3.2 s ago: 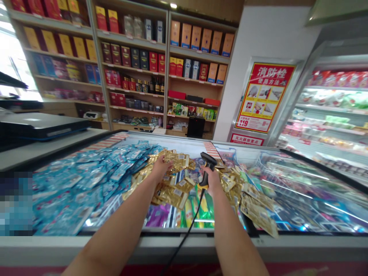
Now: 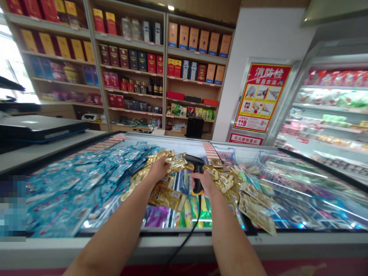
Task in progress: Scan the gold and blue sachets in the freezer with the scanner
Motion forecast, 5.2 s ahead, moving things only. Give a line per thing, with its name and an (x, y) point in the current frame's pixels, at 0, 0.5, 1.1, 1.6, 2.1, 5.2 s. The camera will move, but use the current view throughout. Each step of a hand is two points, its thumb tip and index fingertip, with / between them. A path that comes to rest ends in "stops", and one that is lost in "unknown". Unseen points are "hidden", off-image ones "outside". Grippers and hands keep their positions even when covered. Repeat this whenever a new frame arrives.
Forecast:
black and yellow barcode scanner: (197, 172) (199, 169) (208, 166) (206, 166) (196, 173) (203, 167)
gold sachet: (175, 163) (183, 171) (196, 177) hidden hidden hidden
left hand: (170, 164)/(168, 159) (181, 173)/(180, 170) (191, 170)/(191, 171) (163, 149)/(167, 150) unknown
right hand: (191, 175)/(193, 175) (194, 171)/(194, 171) (203, 169)/(203, 169) (201, 168)/(201, 169) (191, 173)/(190, 172) (199, 167)/(200, 167)

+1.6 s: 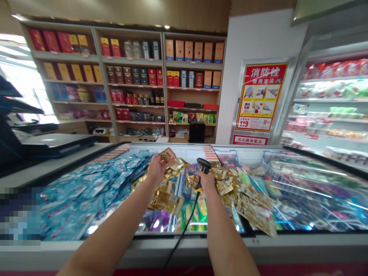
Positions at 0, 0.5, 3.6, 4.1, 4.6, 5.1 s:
black and yellow barcode scanner: (204, 169) (192, 177) (200, 171) (190, 178) (190, 179) (193, 175)
gold sachet: hidden hidden (175, 159) (169, 172) (169, 172) (175, 175)
right hand: (198, 172)/(199, 172) (187, 177)/(187, 176) (196, 171)/(197, 170) (186, 179)/(186, 181) (185, 180)/(186, 184) (188, 176)/(189, 174)

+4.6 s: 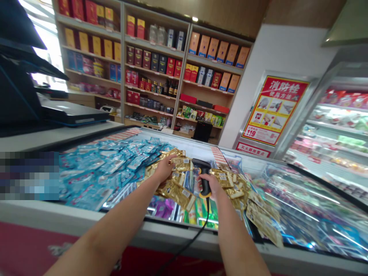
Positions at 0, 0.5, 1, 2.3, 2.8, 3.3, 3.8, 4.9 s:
black and yellow barcode scanner: (204, 175) (207, 171) (211, 171) (203, 177) (202, 176) (201, 176) (201, 178) (197, 177)
gold sachet: (182, 164) (188, 168) hidden hidden hidden hidden hidden hidden
gold sachet: hidden hidden hidden (174, 164) (177, 166) (177, 165) (175, 159) (184, 175)
left hand: (174, 164)/(177, 157) (181, 168)/(184, 156) (178, 187)/(180, 178) (166, 158)/(167, 156) (170, 166)/(173, 158) (173, 165)/(172, 166) (170, 158)/(169, 156) (180, 170)/(182, 170)
right hand: (200, 175)/(199, 179) (203, 172)/(203, 169) (208, 171)/(208, 171) (198, 177)/(194, 177) (196, 178)/(193, 176) (196, 178)/(193, 174) (195, 180)/(193, 180) (193, 176)/(190, 173)

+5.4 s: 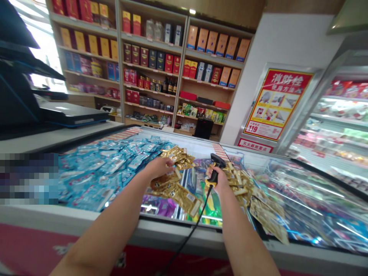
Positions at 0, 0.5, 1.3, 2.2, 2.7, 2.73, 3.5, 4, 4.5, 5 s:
black and yellow barcode scanner: (216, 167) (211, 169) (201, 174) (202, 172) (210, 168) (211, 168) (203, 172) (203, 172) (201, 175) (214, 168)
gold sachet: (167, 173) (173, 162) (177, 165) (189, 168) hidden hidden hidden hidden hidden hidden
gold sachet: (187, 200) (187, 200) (187, 200) (187, 200) (190, 181) (190, 175) (178, 161) (178, 161) (187, 178) (204, 168)
gold sachet: hidden hidden hidden hidden hidden hidden hidden hidden (162, 182) (171, 161)
left hand: (174, 170)/(172, 167) (173, 166)/(173, 155) (174, 165)/(175, 158) (182, 176)/(185, 170) (181, 177)/(183, 169) (181, 173)/(182, 166) (173, 162)/(171, 158) (174, 163)/(171, 158) (172, 178)/(172, 168) (173, 160)/(172, 157)

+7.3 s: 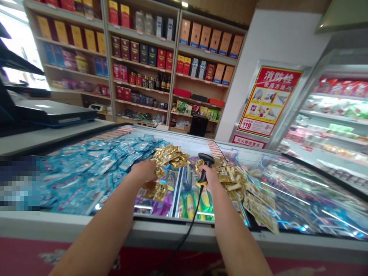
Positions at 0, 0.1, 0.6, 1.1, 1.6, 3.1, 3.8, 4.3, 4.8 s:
black and yellow barcode scanner: (205, 167) (204, 167) (204, 166) (202, 167) (196, 171) (206, 167) (196, 175) (197, 196) (192, 204)
gold sachet: (150, 184) (150, 184) (155, 175) (166, 155) (168, 155) (194, 167) hidden hidden hidden
gold sachet: (155, 192) (155, 192) (155, 192) (155, 192) (155, 192) (155, 192) (149, 184) (142, 188) (140, 190)
left hand: (157, 179)/(156, 169) (158, 179)/(158, 171) (161, 178)/(161, 168) (160, 152)/(156, 151) (161, 155)/(160, 152) (142, 191)/(143, 181) (139, 187)/(140, 171) (136, 190)/(142, 172) (136, 193)/(142, 175)
right hand: (200, 166)/(202, 168) (200, 166)/(202, 168) (200, 166)/(201, 168) (197, 165)/(197, 167) (192, 172)/(190, 172) (203, 165)/(204, 167) (191, 175)/(191, 177) (195, 195)/(189, 192) (189, 202)/(184, 204)

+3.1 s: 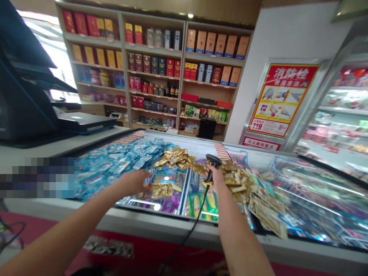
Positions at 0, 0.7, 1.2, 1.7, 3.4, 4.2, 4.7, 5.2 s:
black and yellow barcode scanner: (211, 168) (200, 176) (199, 194) (195, 202) hidden hidden (175, 186) (208, 167)
gold sachet: (159, 190) (157, 182) (150, 185) (148, 186) (169, 194) (166, 191) (156, 184) hidden
left hand: (151, 189)/(152, 179) (149, 185)/(150, 171) (146, 187)/(151, 172) (146, 190)/(151, 174) (167, 199)/(174, 191) (162, 209)/(167, 193) (146, 186)/(153, 176) (161, 180)/(165, 171)
right hand: (208, 166)/(209, 168) (195, 175)/(195, 177) (197, 193)/(192, 191) (191, 200)/(187, 201) unknown

